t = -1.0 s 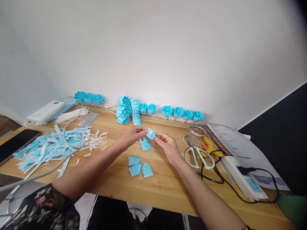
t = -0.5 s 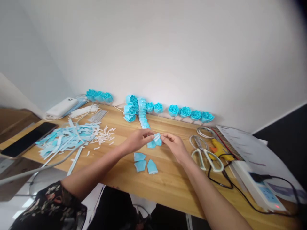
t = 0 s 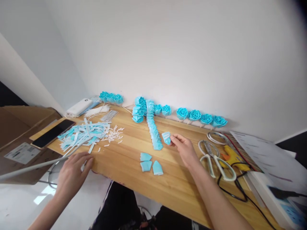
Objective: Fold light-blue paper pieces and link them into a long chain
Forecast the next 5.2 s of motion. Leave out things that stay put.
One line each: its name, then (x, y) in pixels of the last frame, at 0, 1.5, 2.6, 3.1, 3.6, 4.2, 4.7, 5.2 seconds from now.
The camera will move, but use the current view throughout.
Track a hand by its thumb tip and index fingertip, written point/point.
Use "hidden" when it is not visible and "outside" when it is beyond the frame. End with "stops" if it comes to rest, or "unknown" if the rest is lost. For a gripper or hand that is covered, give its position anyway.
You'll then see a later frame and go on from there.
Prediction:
bundle of thin grey wire strips: (109, 116) (113, 113) (117, 112) (121, 111) (120, 111) (118, 113) stops
left hand: (92, 159)/(93, 157) (114, 117)/(109, 116) (105, 118)/(109, 120) (121, 115)/(117, 116) (116, 116)/(116, 114) (98, 165)/(97, 156) (153, 141)/(153, 137) (165, 135)/(160, 137)

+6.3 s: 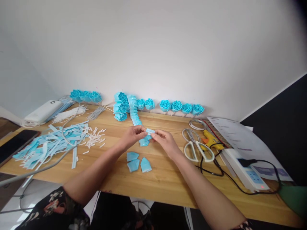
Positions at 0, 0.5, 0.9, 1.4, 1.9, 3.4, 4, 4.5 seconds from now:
left hand: (150, 133)/(145, 135) (148, 133)/(144, 135) (147, 129)/(145, 128) (148, 129)/(145, 131) (147, 130)/(146, 133) (147, 135)/(149, 136) (147, 134)/(149, 135) (114, 126)/(114, 128)

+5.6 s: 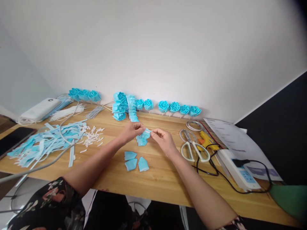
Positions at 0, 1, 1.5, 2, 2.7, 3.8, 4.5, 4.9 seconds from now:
left hand: (147, 129)/(144, 133) (148, 133)/(147, 132) (145, 132)/(147, 134) (145, 127)/(145, 125) (147, 133)/(144, 135) (148, 133)/(147, 133) (147, 133)/(148, 135) (124, 126)/(125, 127)

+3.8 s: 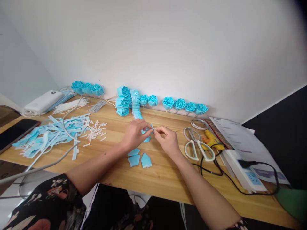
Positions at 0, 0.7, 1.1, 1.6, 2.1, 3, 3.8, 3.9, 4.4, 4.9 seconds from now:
light-blue paper petal: (152, 128) (153, 130) (153, 128) (153, 129) (148, 143) (147, 140) (146, 143) stops
left hand: (152, 129)/(151, 130) (151, 130)/(152, 131) (128, 121)/(129, 123) (89, 126)/(89, 121) (142, 133)/(143, 135) (143, 133)/(143, 138) (137, 137)/(142, 139) stops
right hand: (155, 131)/(153, 133) (155, 132)/(153, 133) (158, 129)/(157, 130) (157, 129)/(156, 129) (152, 140)/(148, 139) (153, 138)/(151, 140) (150, 140)/(148, 142) (150, 140)/(148, 141) stops

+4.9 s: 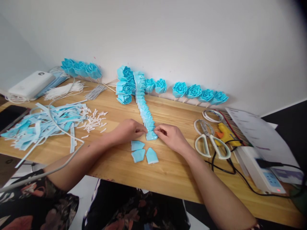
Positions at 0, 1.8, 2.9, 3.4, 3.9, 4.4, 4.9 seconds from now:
light-blue paper petal: (152, 156) (152, 156) (152, 156) (152, 131) (154, 130) stops
left hand: (143, 132)/(147, 134) (144, 130)/(147, 134) (151, 130)/(146, 134) (150, 125)/(147, 132) (153, 128)/(146, 128) (152, 131)/(147, 133) (153, 130)/(146, 131)
right hand: (157, 131)/(155, 134) (163, 129)/(154, 131) (161, 143)/(157, 138) (161, 130)/(156, 134) (160, 128)/(156, 119) (156, 130)/(152, 122) (155, 132)/(151, 122)

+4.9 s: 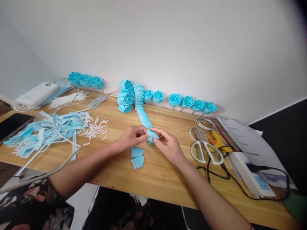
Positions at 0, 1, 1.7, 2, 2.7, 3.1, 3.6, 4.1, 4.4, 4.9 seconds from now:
light-blue paper petal: (152, 135) (153, 128) (152, 130) (153, 131) (151, 129) (150, 132) (151, 134) (151, 132) (152, 128) (155, 131)
left hand: (152, 136)/(146, 138) (150, 136)/(148, 136) (150, 138)/(149, 137) (149, 138)/(150, 138) (149, 130)/(148, 126) (152, 136)/(147, 139) (151, 136)/(149, 140) (150, 132)/(148, 133) (151, 136)/(149, 137) (152, 138)/(150, 136)
right hand: (154, 139)/(150, 129) (158, 134)/(157, 137) (155, 138)/(154, 140) stops

